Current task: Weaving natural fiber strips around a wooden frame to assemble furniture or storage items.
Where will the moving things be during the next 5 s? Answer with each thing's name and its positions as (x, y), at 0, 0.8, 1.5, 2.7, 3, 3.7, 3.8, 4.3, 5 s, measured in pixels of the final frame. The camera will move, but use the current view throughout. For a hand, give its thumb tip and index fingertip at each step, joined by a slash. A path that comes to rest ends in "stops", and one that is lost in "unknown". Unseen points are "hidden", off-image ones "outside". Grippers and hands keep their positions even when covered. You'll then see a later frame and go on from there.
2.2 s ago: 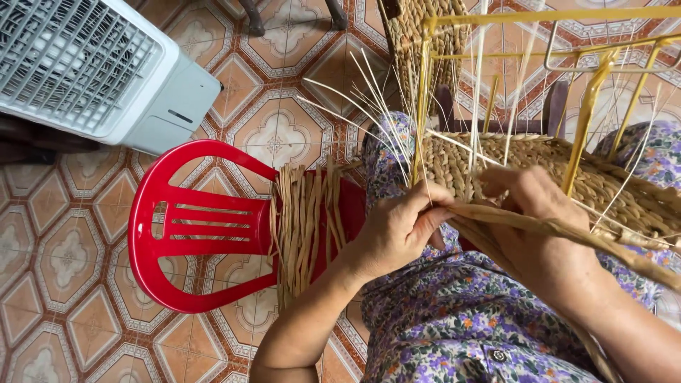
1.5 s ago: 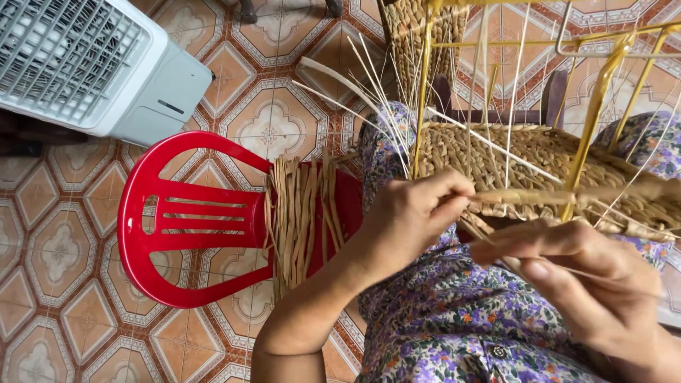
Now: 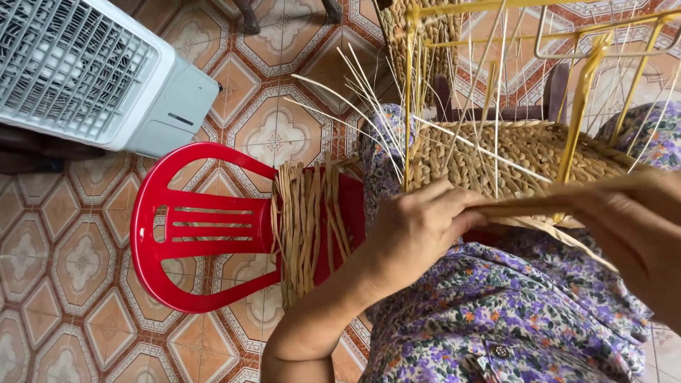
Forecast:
tan fiber weaving strands: (553, 204) (558, 200) (548, 217) (550, 236) (548, 228) (566, 243) (565, 241) (578, 169) (555, 227)
left hand: (479, 217)/(474, 202) (463, 210)/(461, 197) (486, 216)/(497, 205) (482, 216)/(480, 204) (497, 217)/(489, 203) (487, 223)/(476, 216) (485, 223)/(474, 215) (483, 206)/(481, 200) (498, 205)/(492, 201)
right hand: (531, 266)/(514, 227) (492, 213)/(516, 196) (527, 245)/(534, 202) (571, 267)/(558, 238) (579, 215)/(562, 194) (482, 209)/(504, 195) (482, 210)/(506, 196) (608, 219)/(605, 218) (560, 236)/(561, 223)

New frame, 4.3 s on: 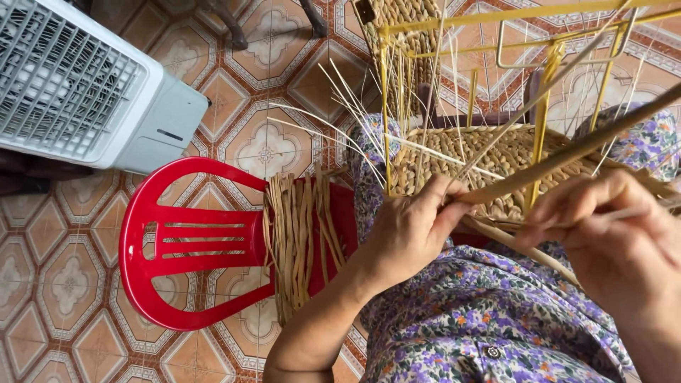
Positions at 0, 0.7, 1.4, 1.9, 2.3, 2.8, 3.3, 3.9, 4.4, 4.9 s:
yellow-framed woven basket: (505, 147) (505, 141) (508, 145) (510, 149) (513, 146) (517, 146) (505, 149) (511, 145) (515, 144) (524, 144)
tan fiber weaving strands: (553, 162) (536, 219) (532, 221) (562, 267) (542, 274) (558, 221) (537, 227) (541, 226) (566, 228) (541, 174)
left hand: (466, 203)/(464, 197) (479, 201)/(474, 197) (493, 226)/(499, 210) (483, 228)/(484, 219) (483, 237)/(488, 236) (511, 210)/(506, 203) (475, 196)/(486, 184) (500, 215)/(497, 200) (524, 228)/(519, 212) (512, 212)/(505, 196)
right hand: (584, 208)/(580, 208) (544, 228)/(544, 216) (529, 252)/(513, 215) (521, 229)/(512, 190) (485, 223)/(484, 206) (543, 237)/(547, 210) (534, 240)/(535, 201) (547, 249)/(529, 213) (558, 233)/(545, 197) (539, 232)/(544, 209)

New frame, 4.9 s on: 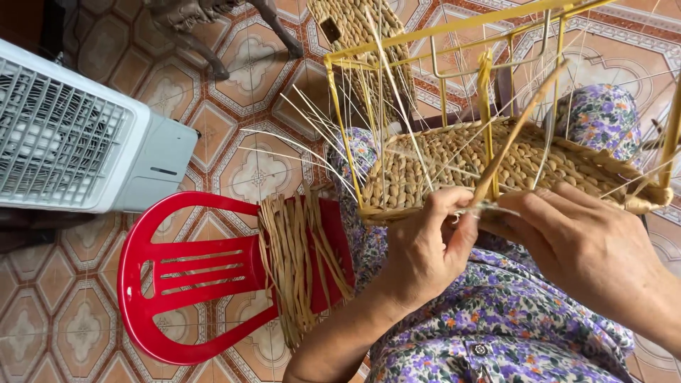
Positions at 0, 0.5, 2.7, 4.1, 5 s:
yellow-framed woven basket: (479, 144) (477, 143) (489, 132) (481, 131) (479, 138)
tan fiber weaving strands: (500, 170) (500, 207) (581, 197) (581, 184) (556, 207)
left hand: (475, 213)/(464, 199) (476, 206)/(474, 199) (510, 208)/(517, 185) (506, 211)/(510, 194) (515, 189)/(520, 184)
right hand: (510, 227)/(511, 203) (511, 201)/(512, 171) (611, 215)/(604, 193) (559, 206)/(554, 190) (579, 225)/(569, 206)

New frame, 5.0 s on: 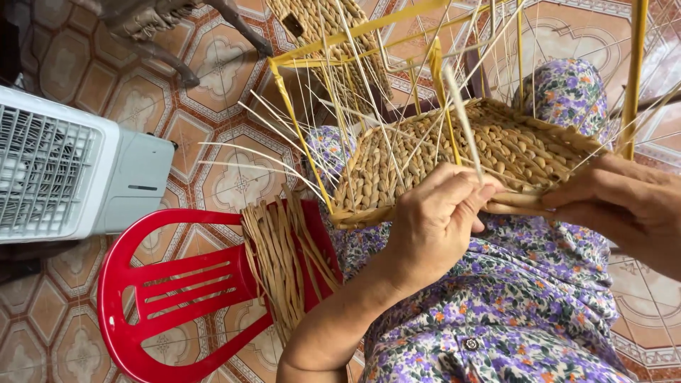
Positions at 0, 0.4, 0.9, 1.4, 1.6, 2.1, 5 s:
tan fiber weaving strands: (537, 203) (550, 217) (522, 252) (552, 206) (568, 195) (561, 207) (573, 226)
left hand: (492, 192)/(497, 185) (513, 223)/(516, 203) (504, 236)/(511, 233) (506, 206)/(504, 198) (523, 195)/(521, 197) (543, 197)/(537, 186) (510, 205)/(510, 186)
right hand: (565, 216)/(552, 197) (584, 248)/(560, 234) (507, 214)/(505, 186) (571, 200)/(571, 197) (574, 223)/(564, 205) (573, 211)/(577, 198) unknown

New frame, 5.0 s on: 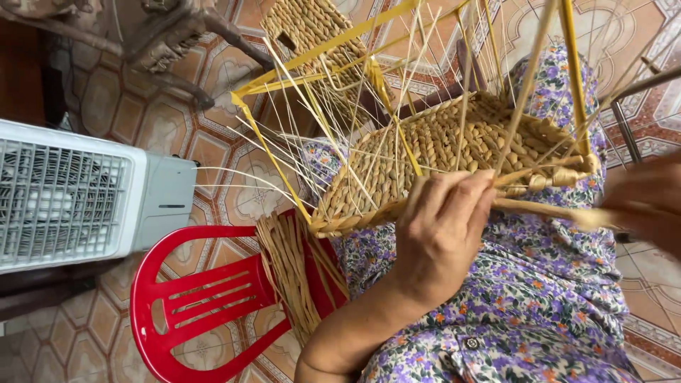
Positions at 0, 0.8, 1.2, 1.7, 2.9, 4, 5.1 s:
tan fiber weaving strands: (559, 212) (513, 211) (542, 220) (574, 193) (569, 262) (577, 193) (560, 244)
left hand: (493, 194)/(489, 175) (476, 221)/(473, 227) (485, 200)/(474, 194) (502, 213)/(501, 195) (484, 223)/(497, 213) (487, 209)/(483, 196) (490, 188)/(489, 184)

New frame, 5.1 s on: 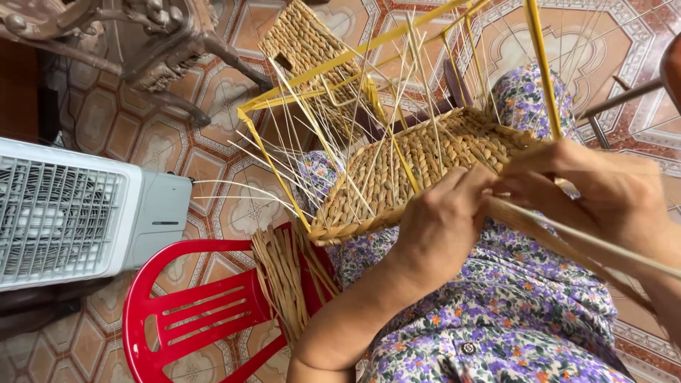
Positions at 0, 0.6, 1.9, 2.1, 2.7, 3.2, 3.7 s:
tan fiber weaving strands: (553, 239) (536, 212) (568, 184) (562, 234) (551, 221) (549, 210) (550, 208)
left hand: (485, 189)/(484, 186) (482, 183)/(485, 182) (506, 182)/(504, 175) (512, 193)/(513, 185) (514, 200)/(509, 183) (509, 180)/(511, 172) (516, 196)/(509, 182)
right hand: (518, 180)/(523, 170) (569, 199)/(568, 186) (589, 196)/(576, 193) (539, 211)/(536, 175) (539, 197)/(540, 178) (560, 242)/(565, 222) (547, 194)/(554, 180)

